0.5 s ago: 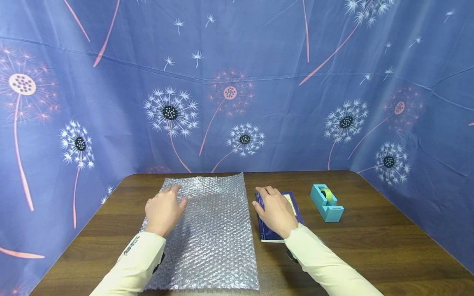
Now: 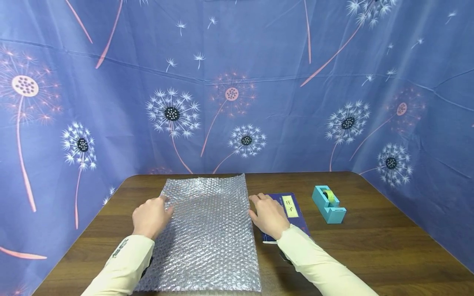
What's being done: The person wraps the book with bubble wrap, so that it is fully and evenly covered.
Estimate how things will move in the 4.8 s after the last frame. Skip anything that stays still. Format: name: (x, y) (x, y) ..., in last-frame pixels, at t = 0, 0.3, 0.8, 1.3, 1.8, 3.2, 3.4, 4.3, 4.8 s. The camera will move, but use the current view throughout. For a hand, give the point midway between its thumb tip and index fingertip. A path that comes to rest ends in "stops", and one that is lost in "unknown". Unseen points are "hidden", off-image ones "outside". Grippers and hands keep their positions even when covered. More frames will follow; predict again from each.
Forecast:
left hand: (171, 206) (163, 211) (160, 221) (162, 227) (161, 229) (158, 226) (157, 228) unknown
right hand: (254, 207) (251, 212) (248, 216) (249, 223) (249, 225) (249, 220) (249, 221) (249, 224) (249, 225)

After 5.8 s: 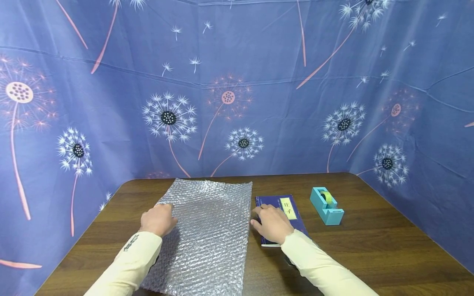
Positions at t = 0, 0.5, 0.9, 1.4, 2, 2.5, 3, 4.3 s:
left hand: (176, 218) (199, 216) (220, 216) (237, 220) (252, 223) (258, 224) (261, 225) (265, 229)
right hand: (258, 220) (268, 212) (277, 209) (288, 209) (298, 212) (300, 219) (298, 223) (298, 225)

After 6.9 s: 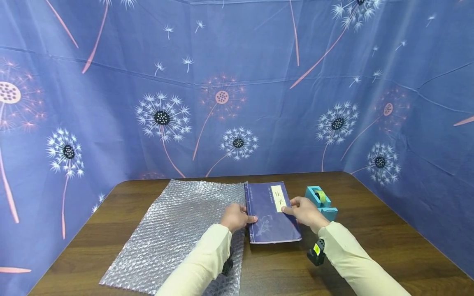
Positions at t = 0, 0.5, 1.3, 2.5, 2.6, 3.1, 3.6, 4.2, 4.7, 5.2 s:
clear bubble wrap sheet: (192, 231) (192, 231) (192, 231) (192, 231) (192, 231) (192, 231) (192, 231) (192, 231) (194, 236) (200, 236)
dark blue book: (270, 212) (259, 210) (235, 212) (201, 220) (200, 221) (198, 223) (198, 226) (197, 226) (197, 226) (202, 227)
left hand: (257, 219) (245, 216) (219, 217) (186, 230) (185, 231) (182, 234) (182, 233) (178, 231) (176, 235) (180, 235)
right hand: (291, 209) (282, 208) (257, 210) (221, 222) (220, 224) (218, 228) (219, 229) (219, 231) (220, 235) (224, 235)

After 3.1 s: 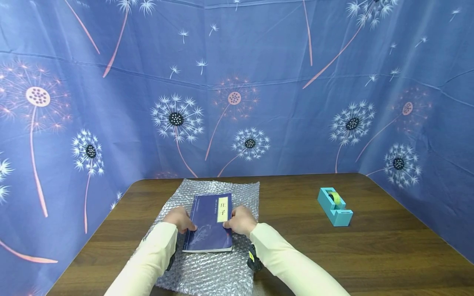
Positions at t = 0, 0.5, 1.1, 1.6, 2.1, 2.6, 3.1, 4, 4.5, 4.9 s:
clear bubble wrap sheet: (208, 234) (208, 234) (208, 234) (208, 234) (213, 234) (224, 234) (235, 234) (251, 234) (257, 235) (258, 235)
dark blue book: (210, 222) (210, 224) (209, 224) (210, 225) (214, 225) (224, 225) (235, 225) (251, 225) (257, 227) (260, 228)
left hand: (195, 232) (195, 231) (191, 229) (189, 233) (193, 233) (204, 235) (216, 234) (232, 233) (238, 234) (240, 236)
right hand: (229, 227) (230, 229) (231, 231) (231, 234) (236, 235) (247, 236) (259, 236) (274, 235) (282, 235) (283, 238)

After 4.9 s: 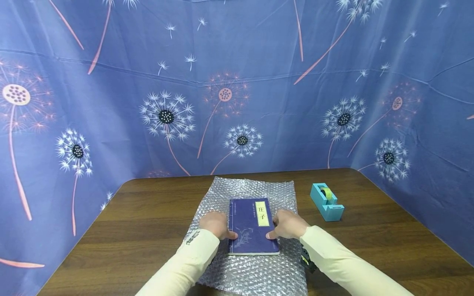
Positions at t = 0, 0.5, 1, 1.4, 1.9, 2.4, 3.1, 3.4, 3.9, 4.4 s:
clear bubble wrap sheet: (250, 233) (249, 232) (249, 232) (249, 232) (249, 233) (248, 228) (246, 224) stops
left hand: (233, 234) (229, 237) (246, 253) (246, 272) (242, 280) (241, 269) (239, 248) (238, 243) (242, 246) (247, 247)
right hand: (275, 234) (275, 227) (281, 247) (286, 256) (294, 260) (290, 255) (284, 240) (281, 241) (282, 240) (277, 230)

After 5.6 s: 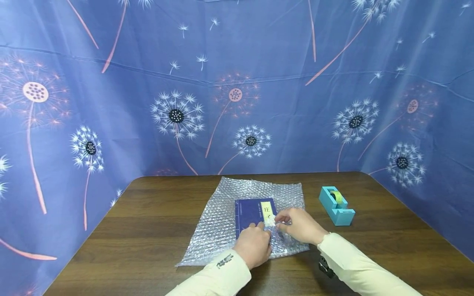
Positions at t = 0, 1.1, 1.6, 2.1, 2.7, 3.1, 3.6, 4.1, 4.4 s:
clear bubble wrap sheet: (250, 224) (250, 222) (250, 220) (245, 220) (242, 222) stops
right hand: (281, 228) (306, 222) (297, 215) (283, 216) (280, 222) stops

